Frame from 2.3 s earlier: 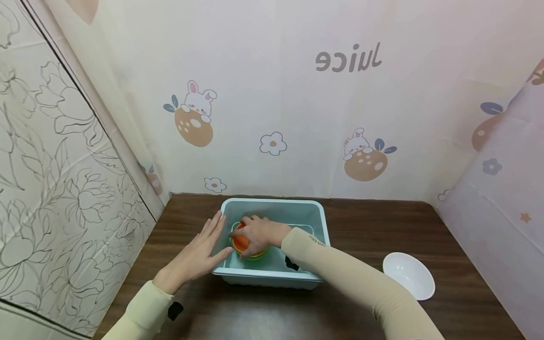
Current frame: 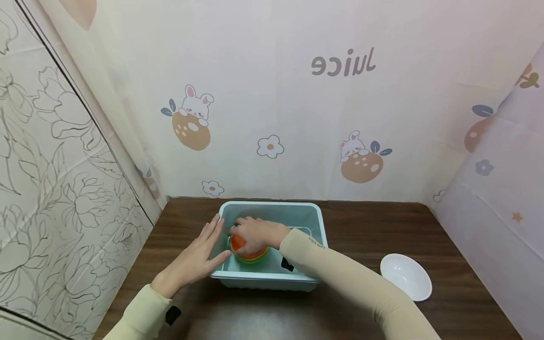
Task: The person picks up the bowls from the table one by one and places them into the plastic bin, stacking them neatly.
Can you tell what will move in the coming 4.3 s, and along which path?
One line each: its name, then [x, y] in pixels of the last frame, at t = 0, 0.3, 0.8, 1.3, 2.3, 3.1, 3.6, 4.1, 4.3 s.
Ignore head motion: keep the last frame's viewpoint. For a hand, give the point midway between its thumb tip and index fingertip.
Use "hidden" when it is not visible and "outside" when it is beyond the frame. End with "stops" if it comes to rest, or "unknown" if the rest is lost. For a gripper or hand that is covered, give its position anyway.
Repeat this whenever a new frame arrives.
right hand: [238, 247] [242, 245] [243, 240] [243, 232] [273, 226] [314, 241] [346, 248] [363, 259] [367, 261]

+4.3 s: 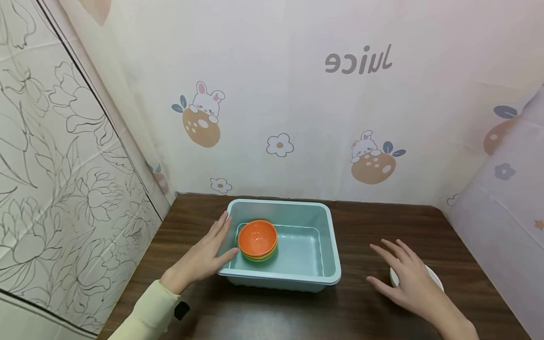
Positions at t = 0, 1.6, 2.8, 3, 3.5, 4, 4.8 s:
white bowl: [416, 281] [416, 281] [410, 277] [406, 275] [398, 272] [391, 269] [394, 269]
right hand: [378, 264] [389, 271] [393, 270] [390, 271] [384, 270] [378, 268] [379, 268]

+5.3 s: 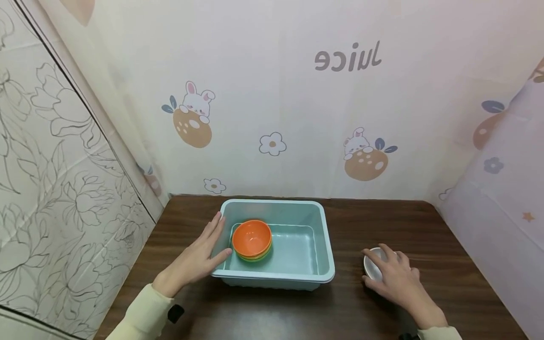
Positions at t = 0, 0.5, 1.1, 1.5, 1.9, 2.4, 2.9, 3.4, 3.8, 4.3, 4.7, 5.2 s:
white bowl: [385, 267] [385, 268] [385, 268] [384, 267] [383, 267] [385, 264] [386, 258] [386, 249] [381, 241] [381, 231] [375, 217] [356, 201]
right hand: [373, 265] [373, 266] [373, 265] [372, 265] [371, 264] [373, 262] [374, 257] [375, 250] [370, 242] [370, 232] [364, 221] [346, 206]

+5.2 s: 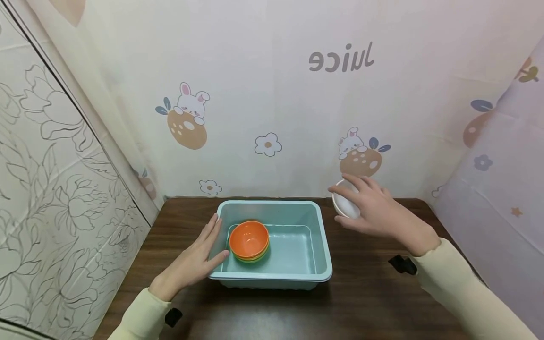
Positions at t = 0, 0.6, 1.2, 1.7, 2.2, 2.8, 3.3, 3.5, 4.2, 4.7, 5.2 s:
white bowl: [352, 200] [324, 196] [300, 195] [290, 196] [281, 198] [272, 202] [261, 208] [258, 210] [252, 220] [249, 225] [247, 232]
right hand: [342, 205] [314, 204] [290, 204] unknown

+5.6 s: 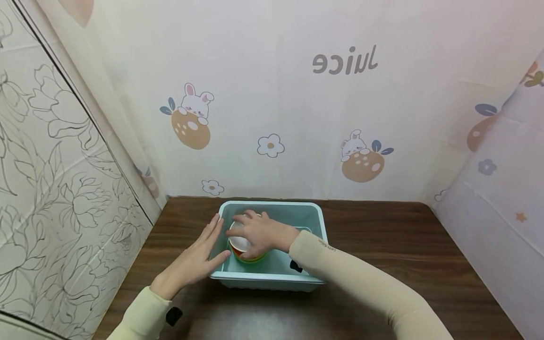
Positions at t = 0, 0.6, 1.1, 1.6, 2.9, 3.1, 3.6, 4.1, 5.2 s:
right hand: [239, 247] [240, 251] [239, 255] [240, 255] [239, 255] [240, 255] [241, 254] [244, 253] [269, 234]

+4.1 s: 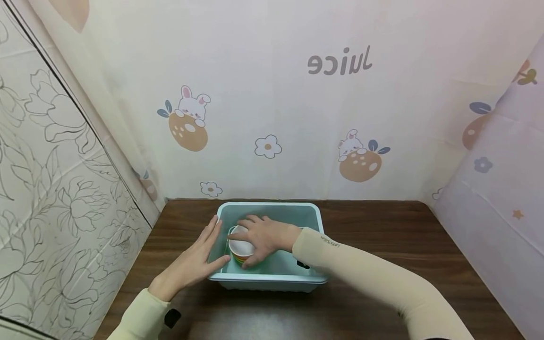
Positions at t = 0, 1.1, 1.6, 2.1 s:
right hand: [242, 254] [267, 235] [289, 215] [318, 204]

